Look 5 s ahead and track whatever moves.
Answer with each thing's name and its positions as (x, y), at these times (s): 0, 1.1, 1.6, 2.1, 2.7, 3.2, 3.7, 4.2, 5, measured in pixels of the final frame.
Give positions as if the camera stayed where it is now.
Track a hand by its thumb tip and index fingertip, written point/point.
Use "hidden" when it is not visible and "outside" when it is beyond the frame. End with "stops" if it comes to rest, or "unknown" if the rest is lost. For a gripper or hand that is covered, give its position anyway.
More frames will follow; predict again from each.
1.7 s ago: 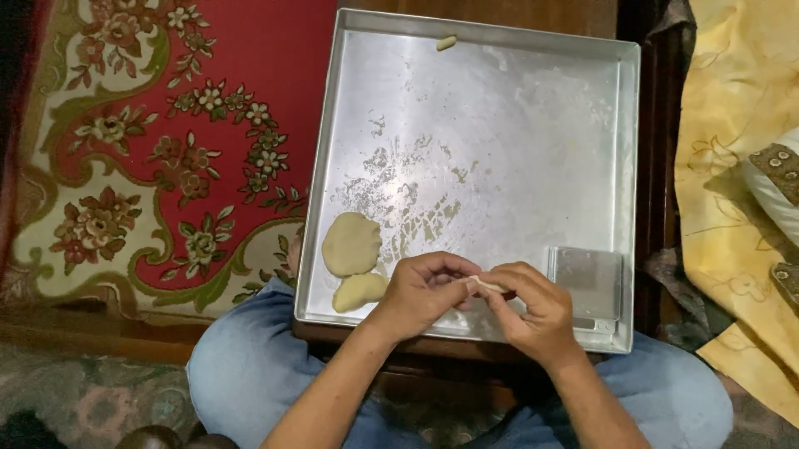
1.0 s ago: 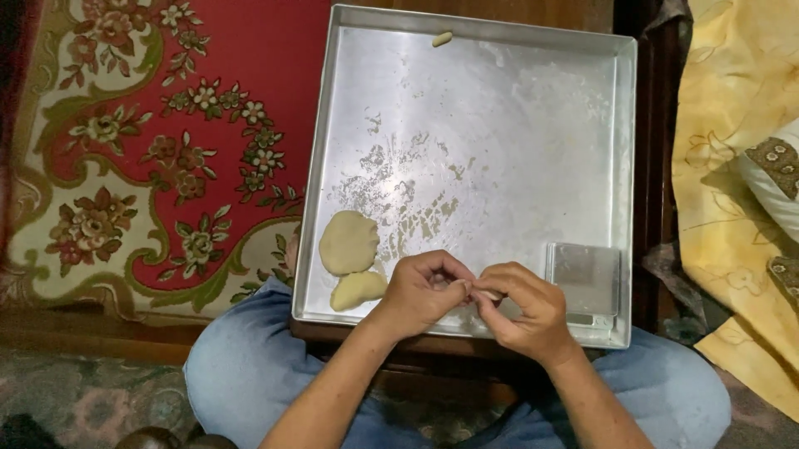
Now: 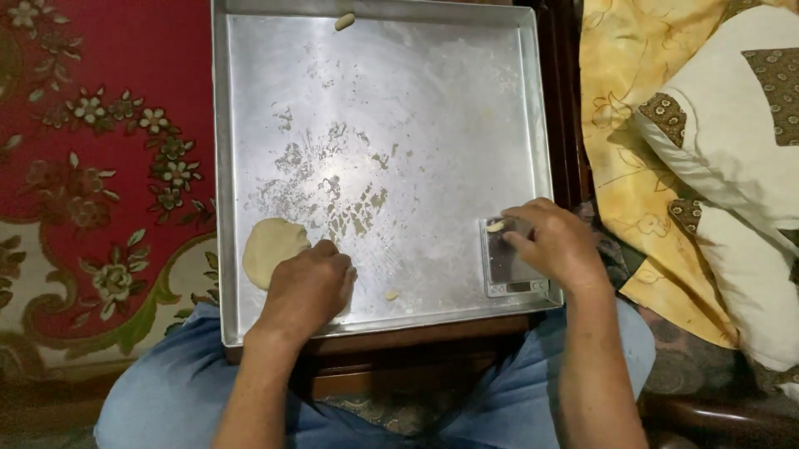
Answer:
small rolled dough piece: (496, 226) (410, 267) (446, 302) (502, 356) (483, 352) hidden hidden hidden (476, 337)
left hand: (345, 276)/(346, 274) (406, 276)/(400, 234) (525, 316)/(480, 213) (449, 283)/(458, 207) (389, 269)/(429, 181) (437, 308)/(474, 237) (379, 242)/(417, 165) (438, 304)/(471, 226) (417, 285)/(450, 219)
right hand: (510, 237)/(505, 218) (418, 270)/(417, 269) (462, 315)/(437, 213) (588, 444)/(541, 251) outside/(518, 287) (561, 407)/(565, 252) outside/(517, 316) (561, 386)/(562, 247) (527, 409)/(531, 267)

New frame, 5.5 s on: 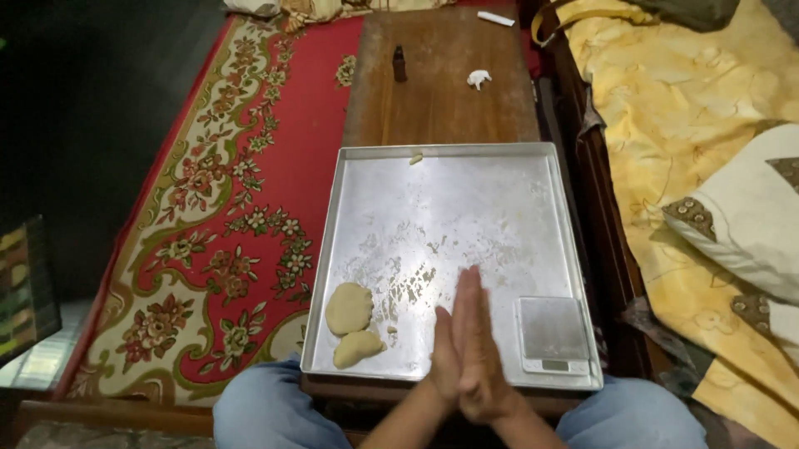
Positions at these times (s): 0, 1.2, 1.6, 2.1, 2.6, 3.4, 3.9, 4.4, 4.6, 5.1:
left hand: (438, 309)/(468, 268) (420, 312)/(462, 284) (435, 317)/(488, 303) (435, 323)/(469, 282) (435, 307)/(468, 267) (416, 277)/(443, 236) (427, 287)/(458, 251) (408, 286)/(442, 251) (400, 296)/(439, 263) (393, 311)/(452, 275)
right hand: (476, 386)/(475, 286) (415, 421)/(411, 322) (449, 379)/(445, 291) (471, 351)/(472, 279) (470, 369)/(469, 284) (446, 407)/(432, 309) (451, 402)/(437, 302) (455, 379)/(457, 287) (430, 412)/(429, 316) (436, 388)/(444, 301)

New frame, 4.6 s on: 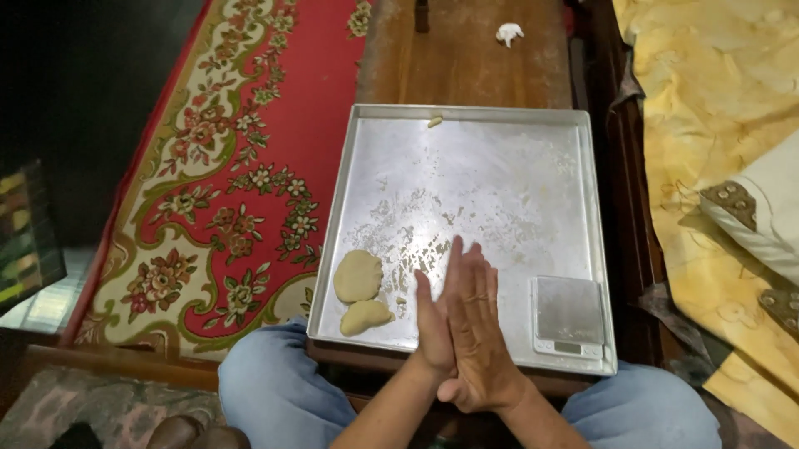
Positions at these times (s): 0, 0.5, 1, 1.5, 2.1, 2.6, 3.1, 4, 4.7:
tiny dough scrap: (442, 328) (442, 328) (442, 328) (442, 328) (442, 328) (442, 328) (442, 328) (442, 328) (385, 291)
left hand: (417, 270)/(460, 237) (410, 286)/(474, 251) (430, 286)/(488, 253) (416, 266)/(464, 235) (423, 267)/(473, 244) (442, 285)/(475, 253) (419, 280)/(490, 271) (366, 187)/(385, 190) (333, 197)/(326, 180)
right hand: (449, 398)/(454, 297) (456, 372)/(471, 282) (450, 373)/(455, 276) (436, 386)/(439, 294) (437, 369)/(438, 278) (424, 381)/(424, 297) (462, 299)/(478, 230) (506, 260)/(509, 229) (404, 304)/(399, 301)

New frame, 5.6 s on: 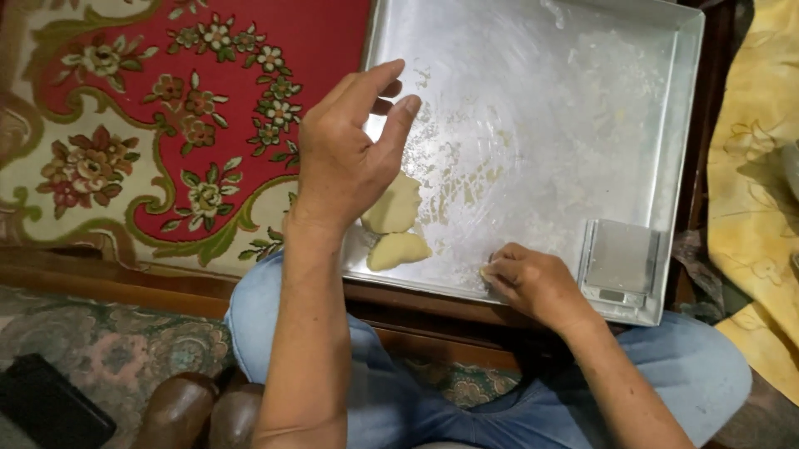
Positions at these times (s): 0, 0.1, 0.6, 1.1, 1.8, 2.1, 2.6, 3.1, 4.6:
large round flattened dough lump: (393, 205) (393, 205) (393, 205) (394, 205) (485, 244) (490, 239) (496, 242) (508, 244) (508, 244)
small pinched dough piece: hidden hidden hidden hidden hidden hidden (494, 233) (512, 234) hidden
left hand: (412, 102)/(399, 67) (414, 104)/(401, 69) (418, 129)/(409, 94) (389, 198)/(381, 190) (462, 226)/(459, 217) (468, 239)/(465, 213) (483, 249)/(484, 220) (519, 230)/(522, 230) (475, 201)/(467, 186)
right hand: (489, 278)/(487, 275) (490, 279)/(494, 280) (453, 228)/(444, 220) (429, 192)/(425, 184) (539, 225)/(531, 220) (502, 235)/(500, 219) (487, 231)/(494, 230) (517, 226)/(505, 218) (612, 236)/(612, 231)

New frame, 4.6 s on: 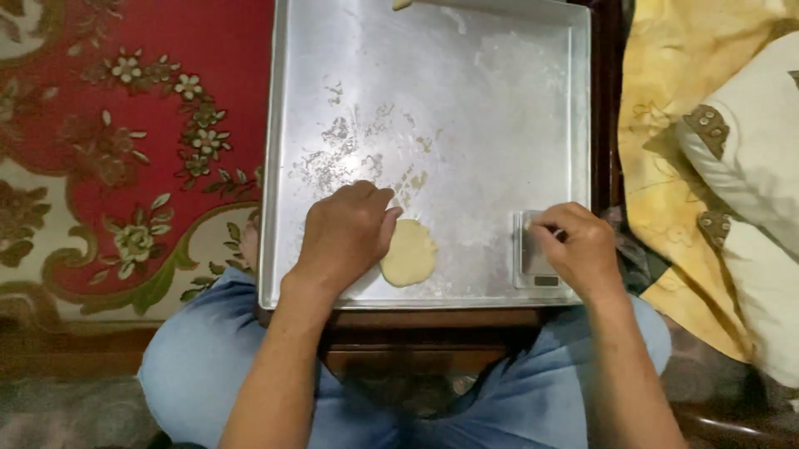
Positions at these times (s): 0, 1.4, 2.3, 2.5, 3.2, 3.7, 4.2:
large round flattened dough lump: (407, 252) (412, 255) (429, 274) stops
small pinched dough piece: hidden (535, 265) (530, 263) (484, 240) (462, 233) (465, 245) (462, 235)
left hand: (394, 214)/(388, 200) (401, 258)/(395, 242) (428, 249)/(426, 240) (466, 248)/(471, 226) (455, 245)/(451, 219) (461, 249)/(460, 243) (458, 241)/(455, 230)
right hand: (536, 228)/(535, 223) (436, 251)/(436, 248) (530, 257)/(533, 257) (490, 240)/(489, 239) (466, 242)/(466, 232) (470, 237)/(466, 231) (467, 234)/(461, 228)

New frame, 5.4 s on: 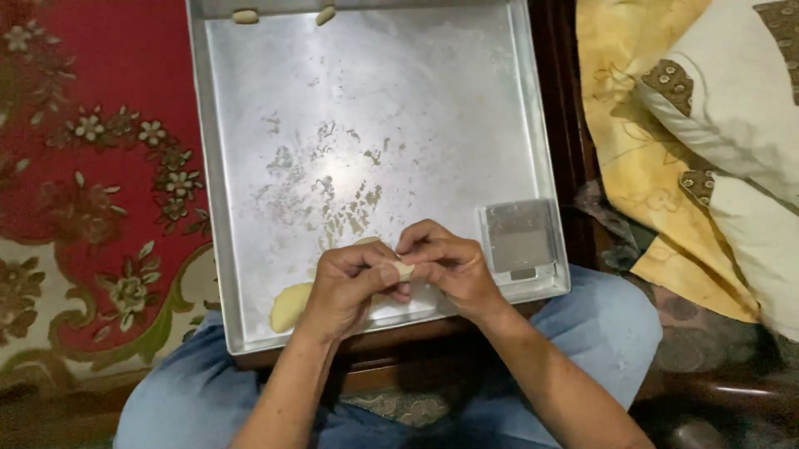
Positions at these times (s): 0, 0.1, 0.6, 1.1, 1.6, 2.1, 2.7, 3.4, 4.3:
left hand: (401, 268)/(397, 273) (403, 272)/(397, 278) (396, 266)/(397, 261) (396, 257)/(403, 257) (404, 257)/(400, 243) (395, 257)/(394, 241) (409, 271)/(409, 262) (403, 273)/(398, 244) (405, 266)/(407, 254)
right hand: (410, 268)/(404, 262) (412, 268)/(401, 262) (408, 263)/(393, 253) (401, 265)/(400, 238) (406, 259)/(398, 254) (413, 269)/(407, 253) (410, 272)/(410, 252) (422, 248)/(417, 271) (406, 258)/(413, 289)

